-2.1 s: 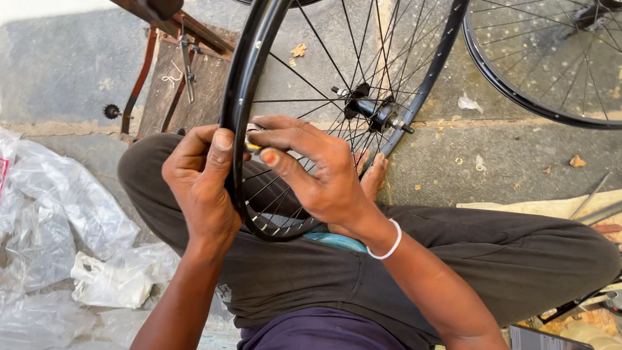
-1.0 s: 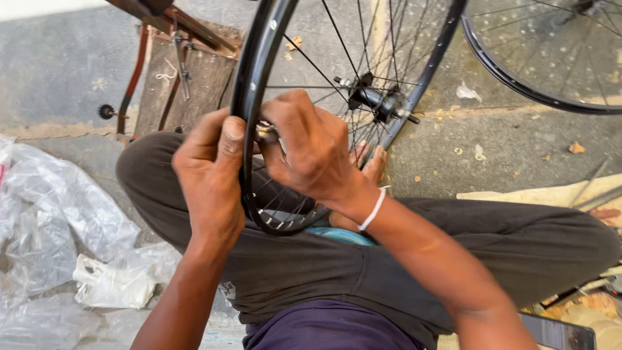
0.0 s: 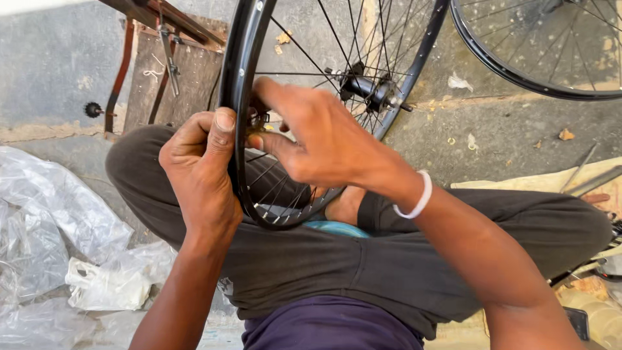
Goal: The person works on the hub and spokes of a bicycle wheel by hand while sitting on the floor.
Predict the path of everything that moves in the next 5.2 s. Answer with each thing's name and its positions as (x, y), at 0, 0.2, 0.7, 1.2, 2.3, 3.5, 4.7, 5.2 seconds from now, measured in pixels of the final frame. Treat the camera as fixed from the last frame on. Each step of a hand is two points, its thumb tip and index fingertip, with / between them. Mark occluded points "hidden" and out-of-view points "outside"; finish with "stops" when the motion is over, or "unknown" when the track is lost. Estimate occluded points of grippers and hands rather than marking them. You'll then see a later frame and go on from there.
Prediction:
left hand: (227, 115)/(239, 125) (231, 122)/(239, 130) (232, 118)/(240, 121) (232, 118)/(242, 130) (232, 113)/(239, 114) (233, 120)/(238, 120) (239, 124)/(253, 116) (223, 110)/(242, 105)
right hand: (265, 141)/(261, 97) (257, 129)/(268, 107) (259, 123)/(268, 115) (267, 142)/(261, 104) (259, 116)/(264, 97) (260, 140)/(257, 108) (268, 133)/(274, 118) (262, 138)/(259, 104)

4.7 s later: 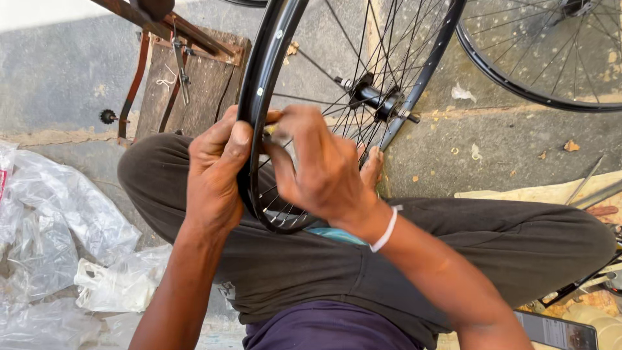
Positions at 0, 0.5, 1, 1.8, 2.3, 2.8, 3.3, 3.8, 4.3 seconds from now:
black spoked bicycle wheel: (370, 96) (366, 92) (370, 92) (372, 95) (369, 95) (375, 91) (375, 95) (378, 91) (374, 79)
round metal spoke wrench: (274, 133) (259, 127) (267, 128) (289, 140) (260, 147) (265, 139) (270, 145) (272, 135) (268, 128)
left hand: (247, 130)/(261, 122) (231, 116)/(250, 111) (241, 120)/(255, 127) (238, 126)/(247, 154) (233, 146)/(238, 138) (235, 138)/(251, 126) (244, 142)/(251, 135) (245, 137)/(258, 130) (239, 129)/(252, 131)
right hand: (275, 139)/(281, 125) (269, 143)/(267, 110) (260, 146)/(267, 116) (280, 153)/(294, 126) (266, 161)/(271, 139) (261, 160)/(271, 140) (267, 150)/(276, 129) (267, 154)/(280, 138) (284, 153)/(279, 118)

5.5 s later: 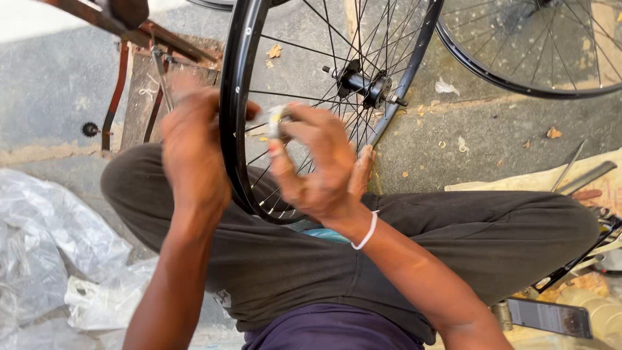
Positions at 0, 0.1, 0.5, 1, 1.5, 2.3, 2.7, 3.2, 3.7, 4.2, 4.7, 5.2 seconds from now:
round metal spoke wrench: (281, 123) (304, 121) (266, 126) (258, 126) (258, 125) (259, 125) (261, 122) (260, 128) (266, 137) (268, 131) (288, 100) (243, 131)
left hand: (211, 94)/(247, 117) (232, 96)/(256, 128) (233, 122)/(243, 135) (226, 119)/(236, 135) (229, 119)/(242, 129) (228, 112)/(239, 123) (230, 117)/(246, 124) (233, 123)/(247, 120) (237, 123)/(244, 127) (235, 131)/(242, 138) (211, 67)/(228, 110) (212, 124)/(222, 129)
right hand: (275, 140)/(288, 121) (297, 139)/(317, 112) (272, 163)/(251, 110) (261, 146)/(272, 116) (263, 155)/(265, 122) (258, 133)/(256, 114) (263, 149)/(264, 111) (264, 152)/(280, 107) (271, 129)/(261, 104) (268, 140)/(268, 122) (283, 120)/(294, 100) (261, 159)/(239, 102)

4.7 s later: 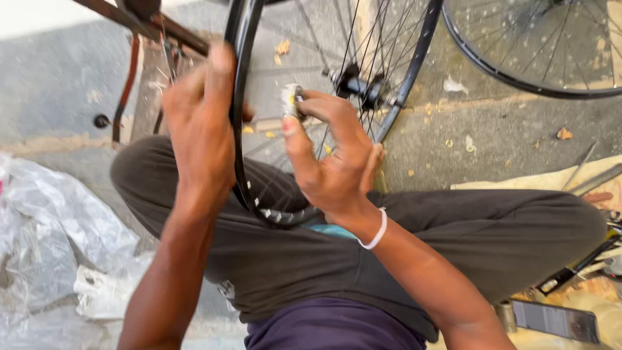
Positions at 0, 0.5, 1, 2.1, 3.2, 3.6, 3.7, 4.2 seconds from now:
black spoked bicycle wheel: (360, 87) (369, 90) (372, 91) (370, 99) (361, 104) (356, 97) (360, 90) (364, 95)
round metal spoke wrench: (293, 103) (249, 133) (260, 133) (269, 143) (268, 149) (263, 140) (262, 134) (266, 142)
left hand: (218, 71)/(235, 113) (219, 126)/(229, 131) (237, 129)/(249, 126) (239, 139)/(248, 148) (244, 146)/(250, 147) (238, 137)/(242, 137) (238, 134)/(244, 137) (240, 135)/(244, 142)
right hand: (287, 123)/(299, 104) (265, 161)/(246, 104) (264, 136)/(271, 118) (280, 152)/(276, 133) (279, 166)/(273, 141) (270, 144)/(268, 135) (268, 156)/(264, 133) (267, 138)/(266, 116)

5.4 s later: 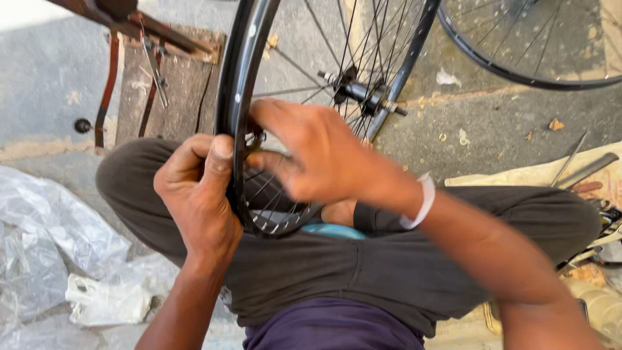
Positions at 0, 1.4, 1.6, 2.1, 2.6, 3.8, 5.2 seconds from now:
round metal spoke wrench: (253, 141) (256, 122) (254, 127) (258, 119) (246, 110) (251, 117) (261, 115)
left hand: (227, 141)/(236, 152) (220, 113)/(234, 109) (222, 118)/(234, 107) (233, 102)/(249, 103) (214, 107)/(238, 106) (219, 110)/(238, 110) (227, 110)/(241, 118)
right hand: (260, 161)/(250, 121) (256, 126)/(264, 98) (255, 133)/(265, 119) (257, 138)/(269, 123) (255, 134)/(257, 91) (251, 144)/(257, 115) (256, 135)/(262, 103)

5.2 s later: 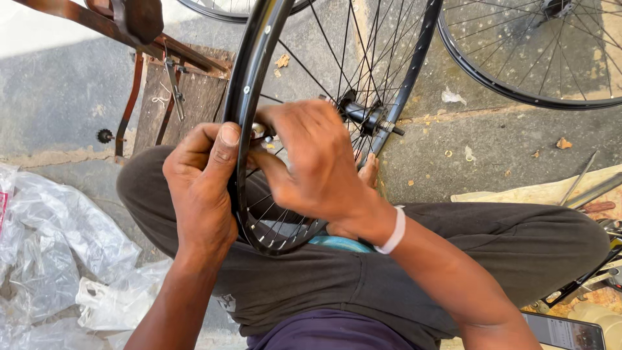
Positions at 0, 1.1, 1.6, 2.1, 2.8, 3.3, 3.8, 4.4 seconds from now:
round metal spoke wrench: (259, 133) (248, 170) (239, 168) (238, 167) (239, 163) (243, 164) (248, 162) (249, 158)
left hand: (228, 129)/(241, 136) (211, 166)/(217, 166) (204, 171)/(212, 170) (200, 162)/(212, 165) (205, 164)/(214, 157) (208, 156)/(220, 150) (214, 160)/(228, 147) (217, 155)/(234, 145)
right hand: (254, 152)/(261, 123) (256, 183)/(241, 153) (244, 179)/(237, 150) (244, 186)/(237, 144) (237, 176)/(238, 136) (243, 171)/(250, 153) (252, 164)/(257, 150) (243, 175)/(254, 157)

